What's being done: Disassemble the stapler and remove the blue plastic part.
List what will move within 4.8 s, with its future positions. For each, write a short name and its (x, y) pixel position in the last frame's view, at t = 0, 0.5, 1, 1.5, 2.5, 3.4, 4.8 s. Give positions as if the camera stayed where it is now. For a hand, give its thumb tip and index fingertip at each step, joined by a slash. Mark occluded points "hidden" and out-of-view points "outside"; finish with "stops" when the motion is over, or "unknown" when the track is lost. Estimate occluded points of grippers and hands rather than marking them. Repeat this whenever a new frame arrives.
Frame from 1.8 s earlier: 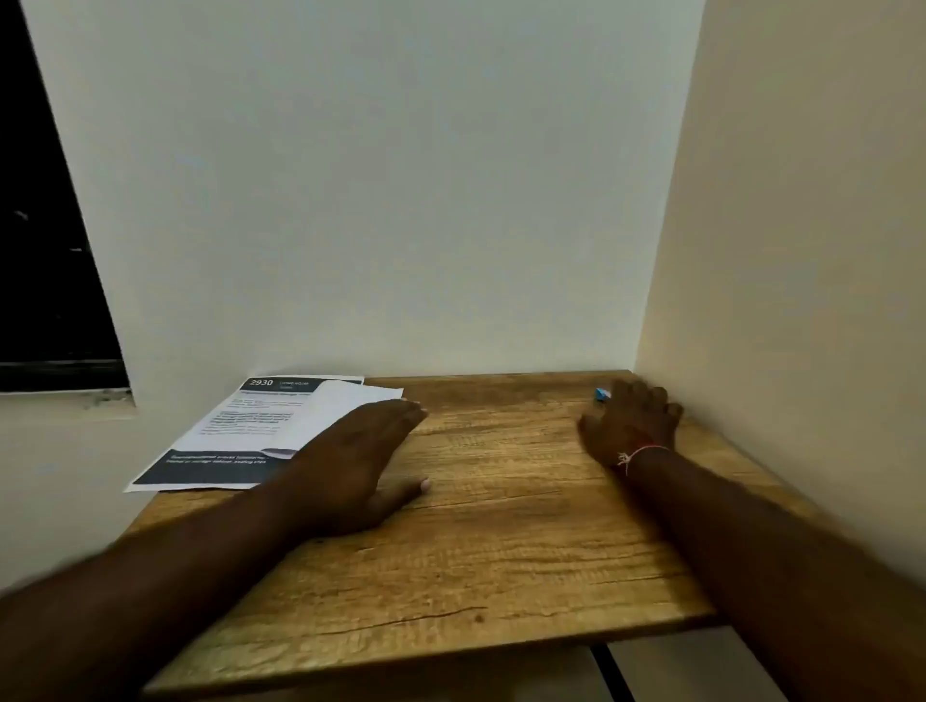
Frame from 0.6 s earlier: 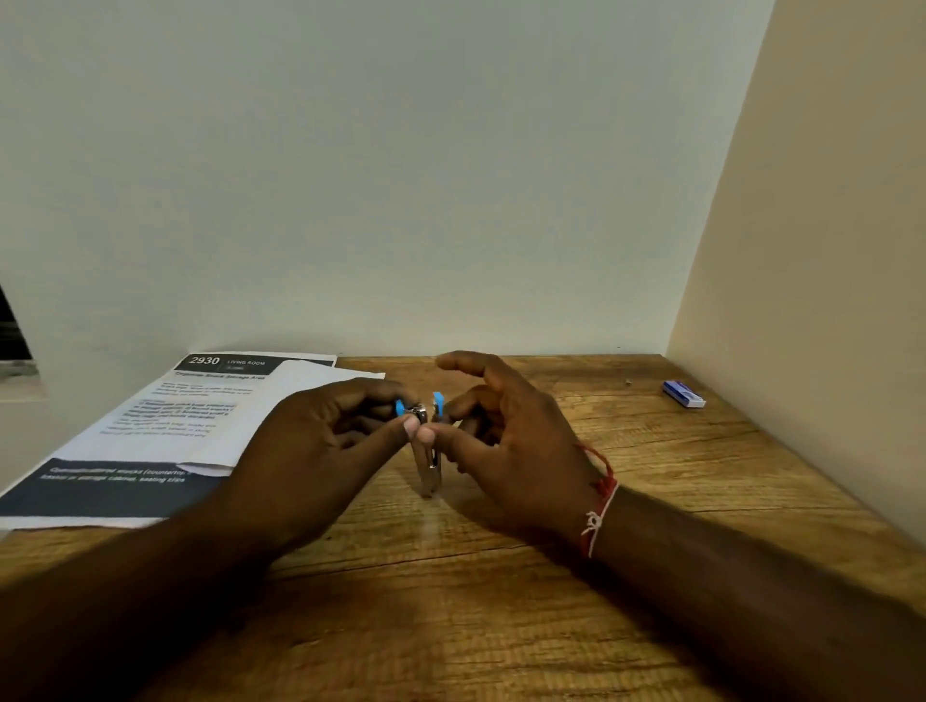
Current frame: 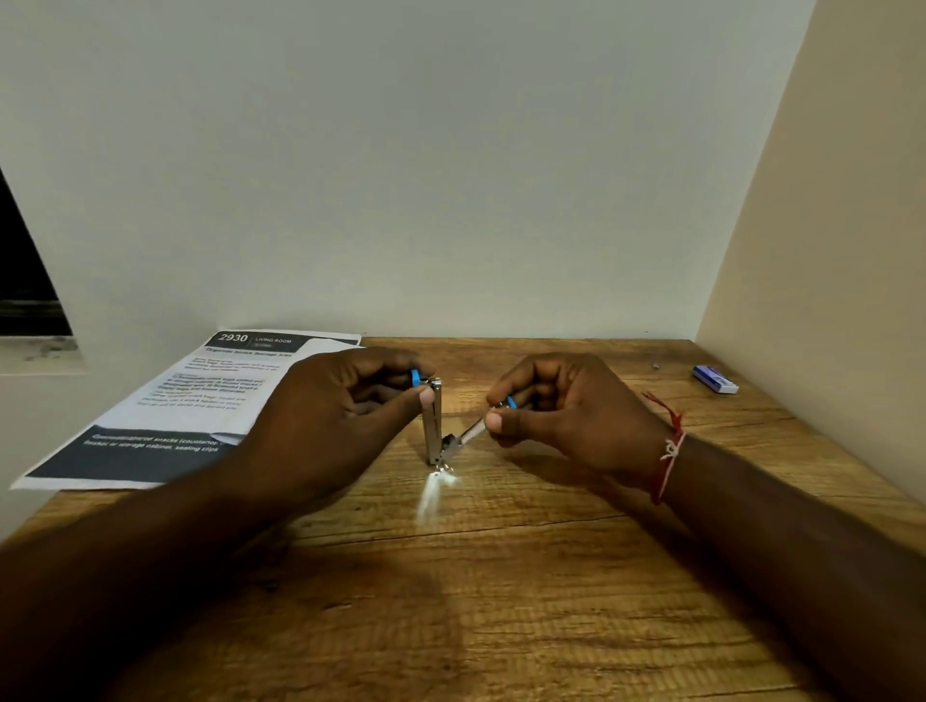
small blue and metal stapler: (446, 431) (444, 438) (456, 454) (462, 444) (481, 439) (483, 431) (488, 438)
left hand: (425, 392)/(430, 373) (435, 400)/(433, 367) (457, 418)/(455, 383) (453, 418)/(440, 395) (468, 465)/(495, 396) (468, 455)/(461, 426) (462, 455)/(480, 417)
right hand: (497, 426)/(500, 406) (494, 452)/(494, 423) (472, 415)/(465, 395) (480, 399)/(473, 401) (513, 386)/(501, 383) (513, 382)/(501, 381) (507, 403)/(518, 415)

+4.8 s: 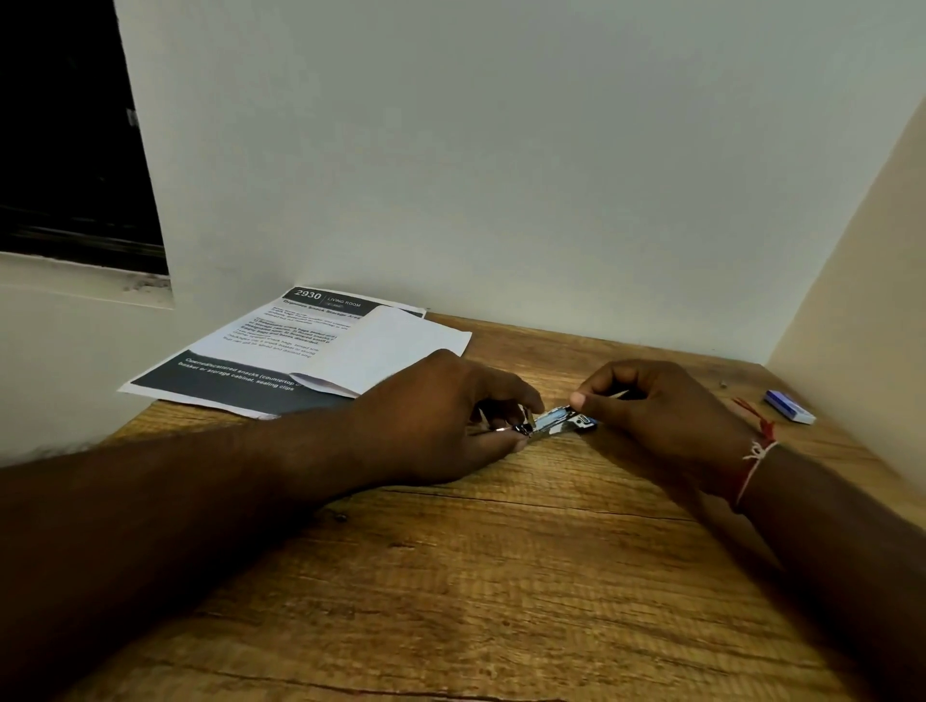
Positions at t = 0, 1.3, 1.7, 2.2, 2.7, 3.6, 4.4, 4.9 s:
small blue and metal stapler: (547, 423) (537, 418) (527, 396) (530, 419) (528, 391) (540, 408) (530, 411) (531, 421)
left hand: (522, 433)/(544, 400) (517, 420)/(513, 400) (518, 433)/(515, 394) (509, 441)/(531, 397) (501, 395)/(505, 416) (522, 419)/(549, 393) (508, 398)/(505, 393) (509, 415)/(524, 383)
right hand: (570, 392)/(579, 406) (568, 422)/(556, 413) (576, 419)/(566, 389) (567, 450)/(554, 415) (570, 391)/(552, 381) (569, 380)/(562, 397) (572, 389)/(570, 405) (561, 422)/(559, 414)

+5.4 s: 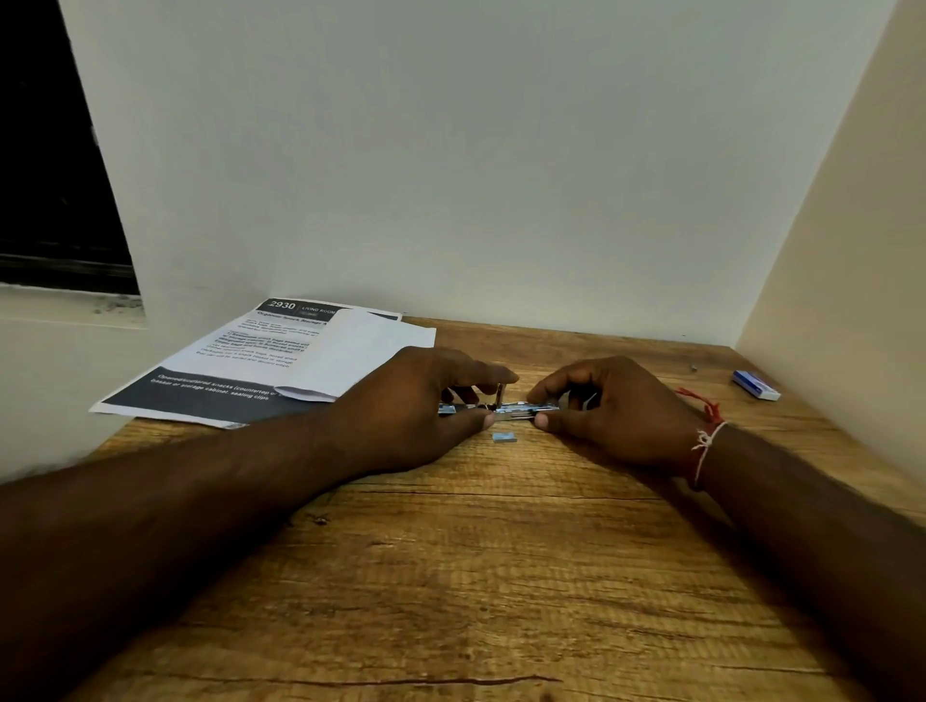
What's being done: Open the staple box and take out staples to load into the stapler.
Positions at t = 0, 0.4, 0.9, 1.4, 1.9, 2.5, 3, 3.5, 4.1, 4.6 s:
blue staple box: (755, 385) (748, 382) (742, 380) (524, 348) (509, 368) (507, 383) (491, 424) (481, 469) stops
strip of staples: hidden hidden hidden hidden hidden hidden hidden hidden (511, 466) (514, 409)
left hand: (493, 411)/(516, 369) (492, 410)/(503, 320) (489, 403)/(489, 313) (465, 333)/(461, 353) (476, 340)/(475, 369) (479, 372)/(466, 385) (487, 448)/(493, 418) (482, 488)/(480, 458) (477, 489)/(476, 461) (499, 443)/(501, 415)
right hand: (536, 415)/(533, 401) (652, 348)/(678, 334) (733, 388)/(787, 400) (532, 370)/(536, 335) (521, 393)/(526, 358) (523, 406)/(517, 354) (524, 450)/(514, 385) (522, 459)/(523, 451) (524, 474)/(524, 464) (534, 414)/(533, 409)

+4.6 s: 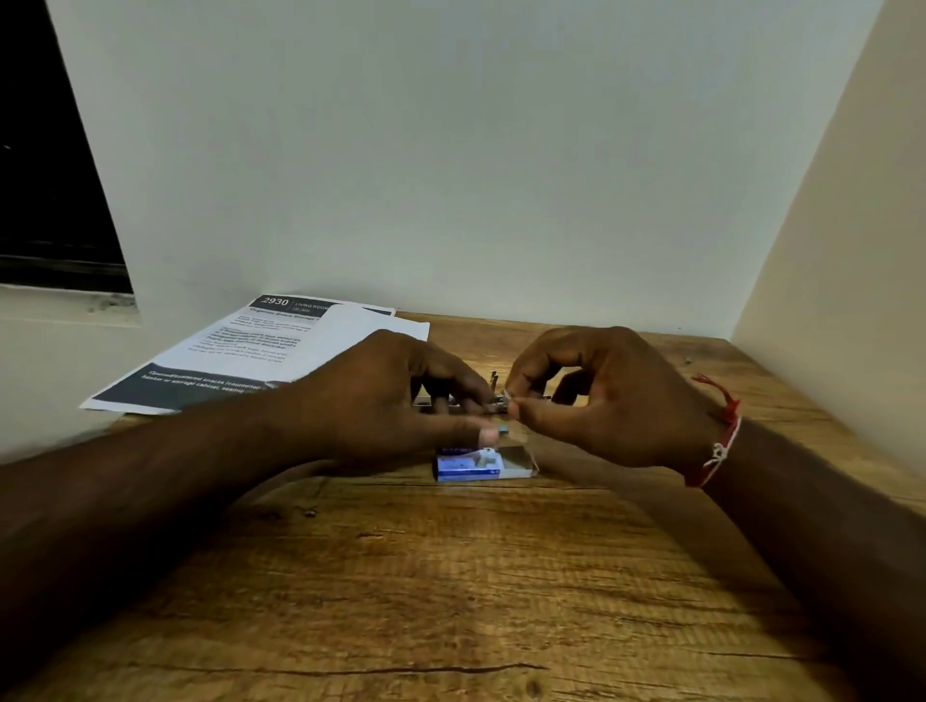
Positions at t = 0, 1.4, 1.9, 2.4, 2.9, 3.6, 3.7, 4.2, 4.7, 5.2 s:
left hand: (487, 435)/(489, 408) (467, 412)/(467, 374) (465, 416)/(475, 375) (462, 412)/(477, 372) stops
right hand: (522, 406)/(522, 401) (523, 387)/(519, 386) (520, 389)/(515, 387) (518, 397)/(511, 392) (529, 397)/(517, 387) (537, 411)/(505, 395) (533, 414)/(501, 397) (541, 405)/(522, 395) (549, 398)/(529, 392) (559, 392)/(540, 391)

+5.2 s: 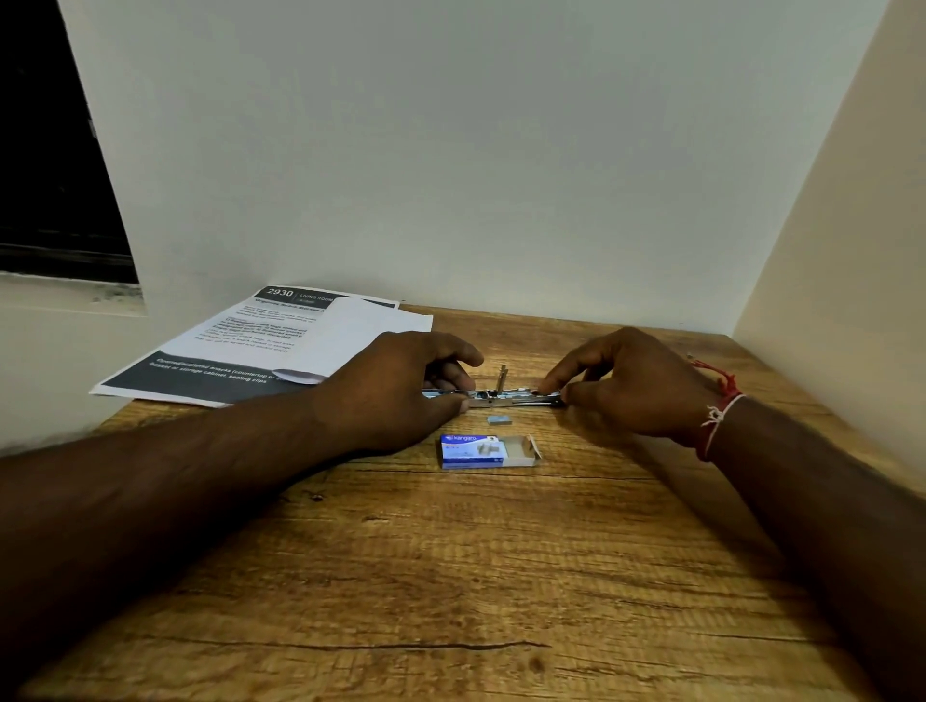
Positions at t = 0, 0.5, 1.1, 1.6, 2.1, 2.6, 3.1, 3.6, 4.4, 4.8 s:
small blue and metal stapler: (492, 397) (502, 398) (508, 402) (514, 400) (482, 396) (492, 402) stops
short strip of staples: (498, 420) (498, 420) (498, 420) (498, 420) (507, 423) (519, 415) (526, 452) (528, 446) hidden hidden
left hand: (465, 400)/(481, 360) (484, 397)/(515, 352) (493, 392)/(518, 372) (488, 396)/(510, 374) (479, 390)/(496, 349) (486, 478)/(458, 439) (469, 449)/(486, 425) (471, 450)/(477, 426) (476, 448)/(473, 421) (481, 450)/(480, 424)
right hand: (562, 385)/(543, 382) (556, 394)/(547, 388) (549, 398)/(540, 390) (546, 397)/(538, 390) (524, 412)/(495, 390) (534, 413)/(515, 350) (535, 444)/(484, 357) (552, 432)/(544, 415) (533, 442)/(522, 425) (522, 445)/(508, 419)

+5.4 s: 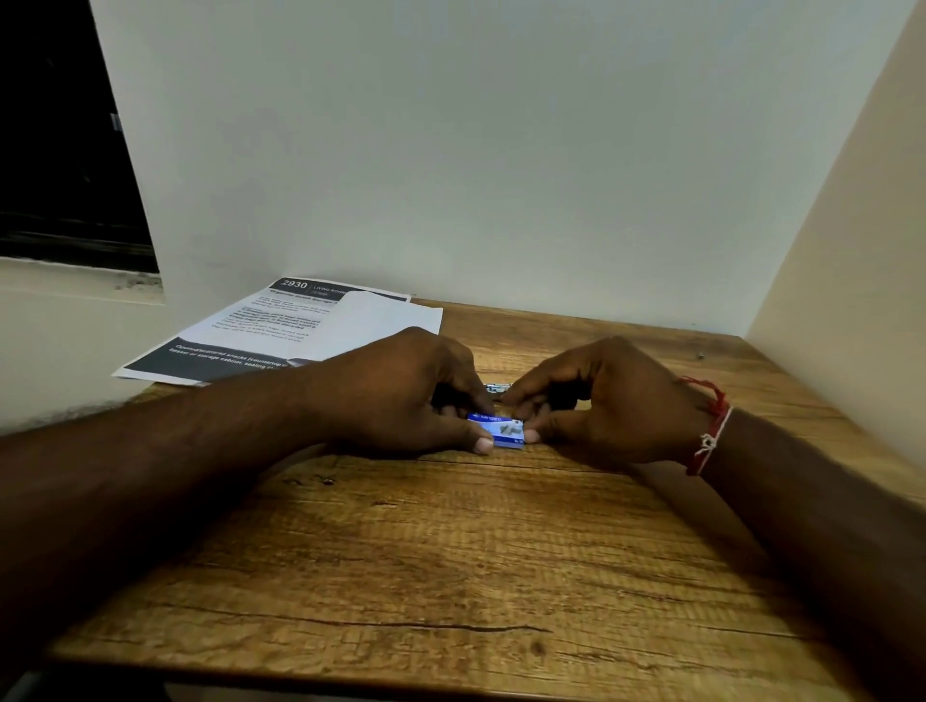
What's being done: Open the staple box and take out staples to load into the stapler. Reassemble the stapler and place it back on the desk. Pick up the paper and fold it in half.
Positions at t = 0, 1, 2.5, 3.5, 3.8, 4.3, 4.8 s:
small blue and metal stapler: (496, 389) (496, 389) (500, 367) (545, 350) (546, 368) (542, 380) (542, 380)
blue staple box: (498, 430) (646, 368) hidden hidden hidden hidden hidden
folded white paper: (370, 321) (370, 321) (370, 321) (370, 321) (361, 330) (369, 302) (514, 167)
left hand: (488, 440)/(494, 413) (474, 406)/(471, 362) (488, 372)/(480, 347) (422, 310)/(394, 300) (370, 320)/(288, 336) (347, 282)/(332, 307) (407, 234)/(416, 256)
right hand: (530, 432)/(509, 395) (647, 378)/(667, 377) (530, 368)/(529, 332) (560, 362)/(562, 333) (562, 369)/(552, 343) (553, 382)/(540, 341) (576, 296)/(558, 304)

